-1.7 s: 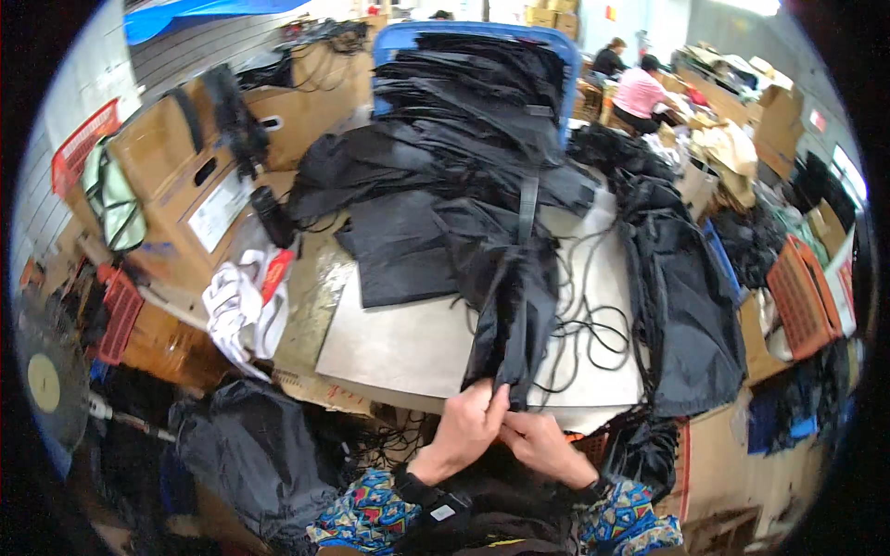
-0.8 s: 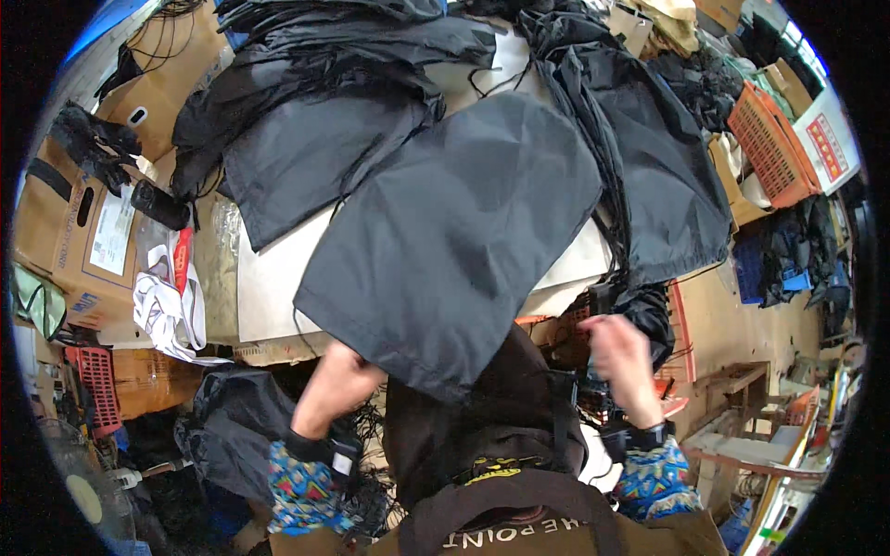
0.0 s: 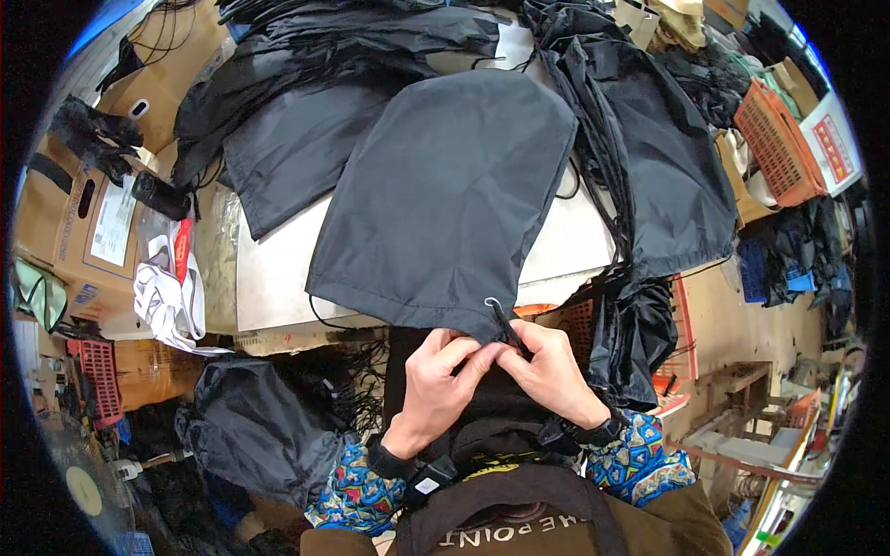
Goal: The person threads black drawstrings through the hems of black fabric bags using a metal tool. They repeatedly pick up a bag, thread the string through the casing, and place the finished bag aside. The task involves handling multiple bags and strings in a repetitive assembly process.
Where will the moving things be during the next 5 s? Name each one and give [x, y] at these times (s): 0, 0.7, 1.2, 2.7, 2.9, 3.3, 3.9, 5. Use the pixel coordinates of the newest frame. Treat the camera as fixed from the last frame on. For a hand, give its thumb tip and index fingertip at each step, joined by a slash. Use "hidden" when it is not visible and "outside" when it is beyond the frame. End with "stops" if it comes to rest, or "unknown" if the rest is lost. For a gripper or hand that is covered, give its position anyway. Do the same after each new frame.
black fabric bag: [445, 202] [441, 199] [408, 196] [389, 202] [405, 199] [383, 213] [390, 203] [439, 170]
metal threading tool: [506, 320] [507, 348] [477, 339] [489, 327] [487, 332] [526, 319] [485, 341] [655, 255]
black drawstring: [503, 327] [501, 345] [459, 330] [482, 324] [325, 302] [288, 320] [300, 295] [468, 192]
left hand: [489, 345]/[480, 336] [456, 318]/[464, 325] [396, 301]/[405, 309] [437, 306]/[449, 336] [435, 309]/[444, 336] [378, 293]/[404, 321] [398, 289]/[407, 274] [418, 296]/[392, 290]
right hand: [498, 347]/[498, 332] [522, 363]/[516, 344] [518, 364]/[511, 338] [496, 337]/[492, 322] [490, 344]/[487, 333] [528, 329]/[519, 339] [493, 353]/[487, 344] [650, 283]/[646, 258]

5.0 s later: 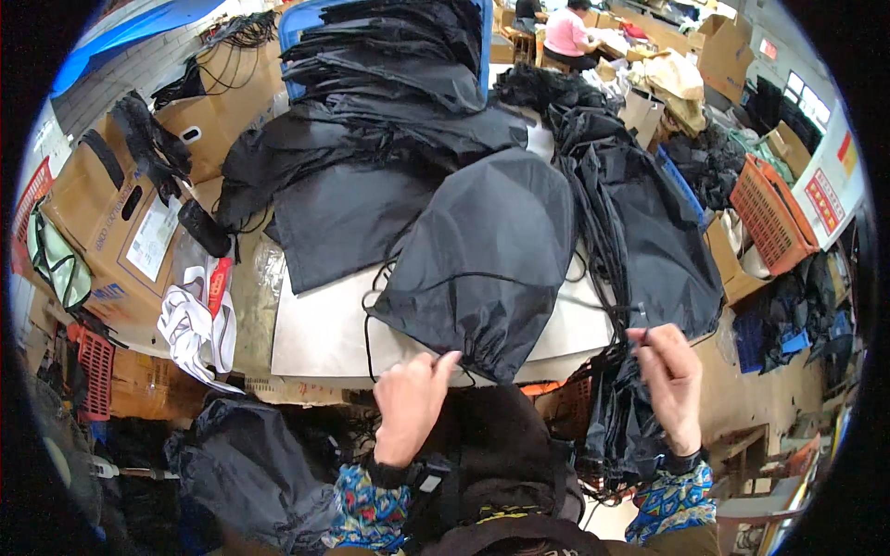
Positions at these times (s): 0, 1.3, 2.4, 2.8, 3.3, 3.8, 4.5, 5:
black fabric bag: [484, 261] [468, 290] [416, 253] [371, 212] [363, 263] stops
metal threading tool: [645, 331] [577, 337] hidden hidden [620, 321] [537, 362] [543, 385] [519, 386]
black drawstring: [515, 282] hidden [340, 372] [288, 368] [303, 385] stops
black drawstring: hidden hidden [547, 288] [538, 290] [548, 304] [528, 331] [509, 335] [468, 356]
left hand: [450, 363]/[427, 356] [370, 282]/[370, 287] [397, 335]/[399, 299] [322, 301]/[312, 283] [534, 379]/[539, 349] [439, 451]/[450, 447] [440, 383]/[463, 373] [456, 386]/[468, 376]
right hand: [641, 352]/[638, 333] [581, 351]/[577, 336] [476, 334]/[480, 303] [507, 326]/[516, 322] [572, 316]/[577, 313] [508, 384]/[502, 357] [503, 413]/[492, 384] [477, 405]/[470, 397]

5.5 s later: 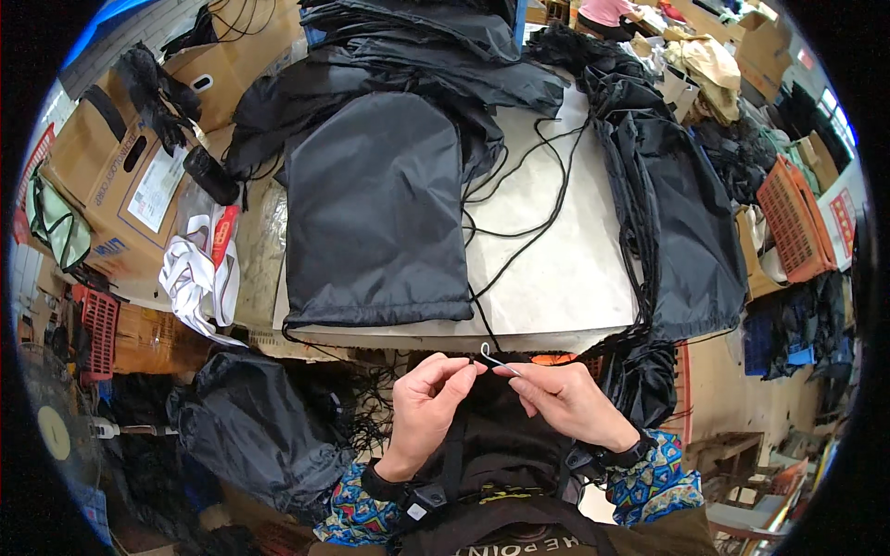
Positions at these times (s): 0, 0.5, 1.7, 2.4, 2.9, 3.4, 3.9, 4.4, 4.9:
metal threading tool: [506, 367] [502, 384] [516, 402] [519, 378] [545, 375] [516, 350] [504, 356] [497, 378] [495, 400]
left hand: [470, 370]/[479, 365] [479, 379]/[482, 367] [479, 393]/[482, 360] [478, 391]/[480, 365] [488, 394]/[491, 374] [461, 366]/[469, 351] [465, 365]/[473, 356] [473, 367]/[472, 357] [451, 347]/[461, 346]
right hand: [515, 386]/[501, 366] [514, 398]/[499, 399] [527, 412]/[510, 431] [531, 396]/[512, 413] [504, 378]/[506, 368] [508, 366]/[486, 364] [517, 376]/[502, 369] [516, 393]/[499, 393] [520, 414]/[510, 406]

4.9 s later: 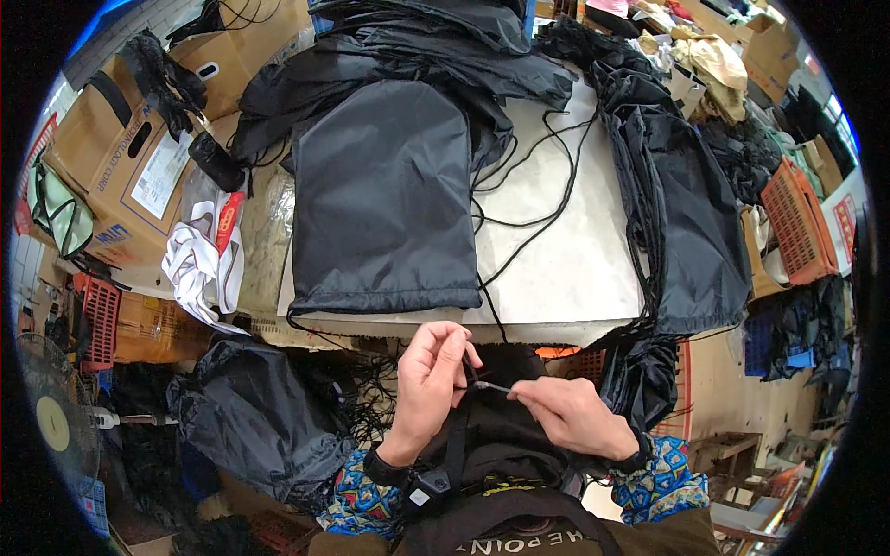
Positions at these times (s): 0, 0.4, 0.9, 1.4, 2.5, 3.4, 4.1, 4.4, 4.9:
black fabric bag: [384, 199] [384, 199] [389, 214] [379, 223] [384, 210] [423, 183] [577, 190] [517, 219] [519, 233]
metal threading tool: [502, 389] [664, 366] [472, 309] [436, 319] hidden [537, 349] [762, 215] [660, 261] [542, 303]
black drawstring: [494, 320] [495, 319] [483, 289] [472, 283] [481, 289] [493, 286] [728, 232] [685, 360] [539, 301]
left hand: [459, 334]/[469, 333] [536, 354]/[533, 349] [434, 319]/[432, 339] [405, 325]/[412, 340] [425, 326]/[429, 341] [425, 276]/[441, 310] [502, 314]/[508, 292] [399, 272]/[399, 271] [467, 374]/[481, 359]
right hand: [527, 404]/[517, 395] [665, 373]/[642, 381] [466, 339]/[476, 318] [445, 340]/[449, 330] [443, 357]/[443, 356] [559, 374]/[550, 369] [765, 225]/[749, 174] [802, 379]/[806, 368] [546, 312]/[531, 298]

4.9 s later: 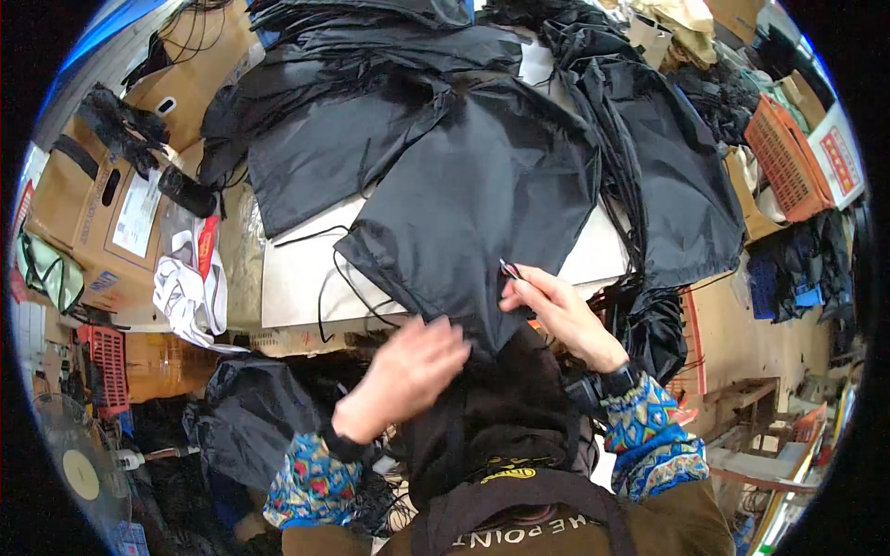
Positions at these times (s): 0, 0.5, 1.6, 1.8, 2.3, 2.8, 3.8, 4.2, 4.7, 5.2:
black fabric bag: [480, 208] [460, 195] [483, 186] [489, 186] [488, 185] [466, 180] [463, 170] [526, 176] [505, 196] [454, 173]
metal threading tool: [516, 275] [488, 260] [535, 319] [532, 331] [526, 335] [521, 339] [534, 329] [704, 324] hidden [819, 286]
black drawstring: [512, 274] [488, 263] [518, 324] [521, 327] [508, 326] [497, 325] [506, 309] [600, 299] [722, 279] [581, 259]
left hand: [449, 359]/[461, 341] [469, 345]/[468, 348] [482, 307]/[491, 317] [486, 304]/[489, 315] [497, 316]/[494, 325] [427, 279]/[428, 302] [482, 279]/[482, 303] [533, 318]/[521, 318] [433, 307]/[412, 298] [325, 236]/[332, 222]
right hand: [520, 284]/[504, 272] [493, 270]/[480, 268] [547, 332]/[547, 318] [542, 347]/[546, 336] [517, 344]/[521, 329] [548, 363]/[541, 339] [542, 338]/[535, 348] [583, 210]/[586, 148] unknown

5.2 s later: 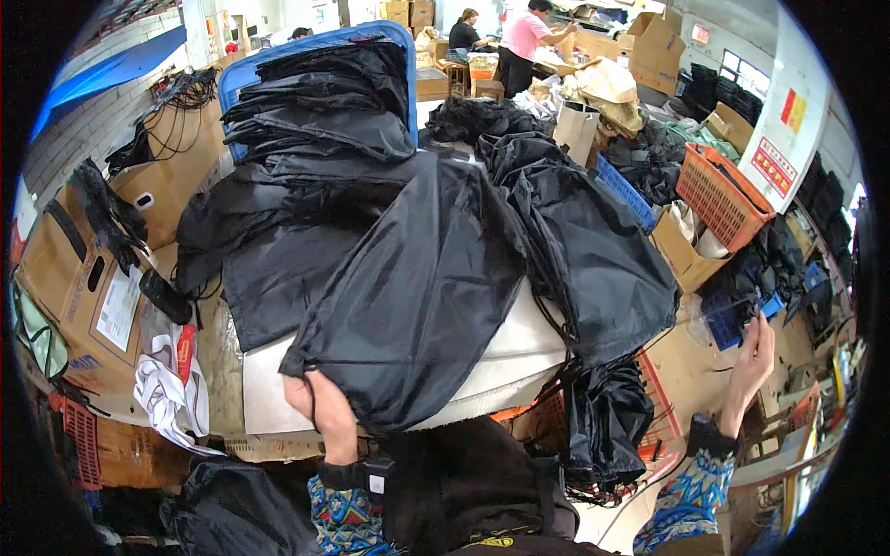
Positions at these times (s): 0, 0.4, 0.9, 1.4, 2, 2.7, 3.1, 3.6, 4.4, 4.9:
black fabric bag: [410, 299] [376, 360] [510, 287] [609, 306] [590, 265] stops
metal threading tool: [758, 309] [726, 319] [670, 333] [772, 336] hidden hidden [587, 308] [517, 379] [468, 415] [442, 432]
black drawstring: [528, 354] [225, 420] [376, 502] [537, 455] hidden hidden hidden hidden hidden hidden
black drawstring: hidden hidden hidden [496, 259] [496, 259] [492, 339] [416, 415] [401, 441] [389, 447] [400, 438]
left hand: [307, 355]/[311, 342] [249, 404]/[255, 396] [378, 423]/[383, 410] [581, 385]/[601, 390] [462, 479]/[466, 473] [500, 410]/[499, 403] [178, 512]/[186, 519] [330, 459]/[345, 451] [311, 442]/[319, 431] [404, 444]/[411, 432]
right hand: [754, 324]/[761, 307] [685, 321]/[678, 314] [615, 324]/[615, 332] [760, 308]/[744, 309] [594, 217]/[589, 223] [524, 403]/[518, 386] [573, 315]/[570, 315] [483, 404]/[479, 418] [490, 439]/[476, 431] [414, 450]/[411, 448]

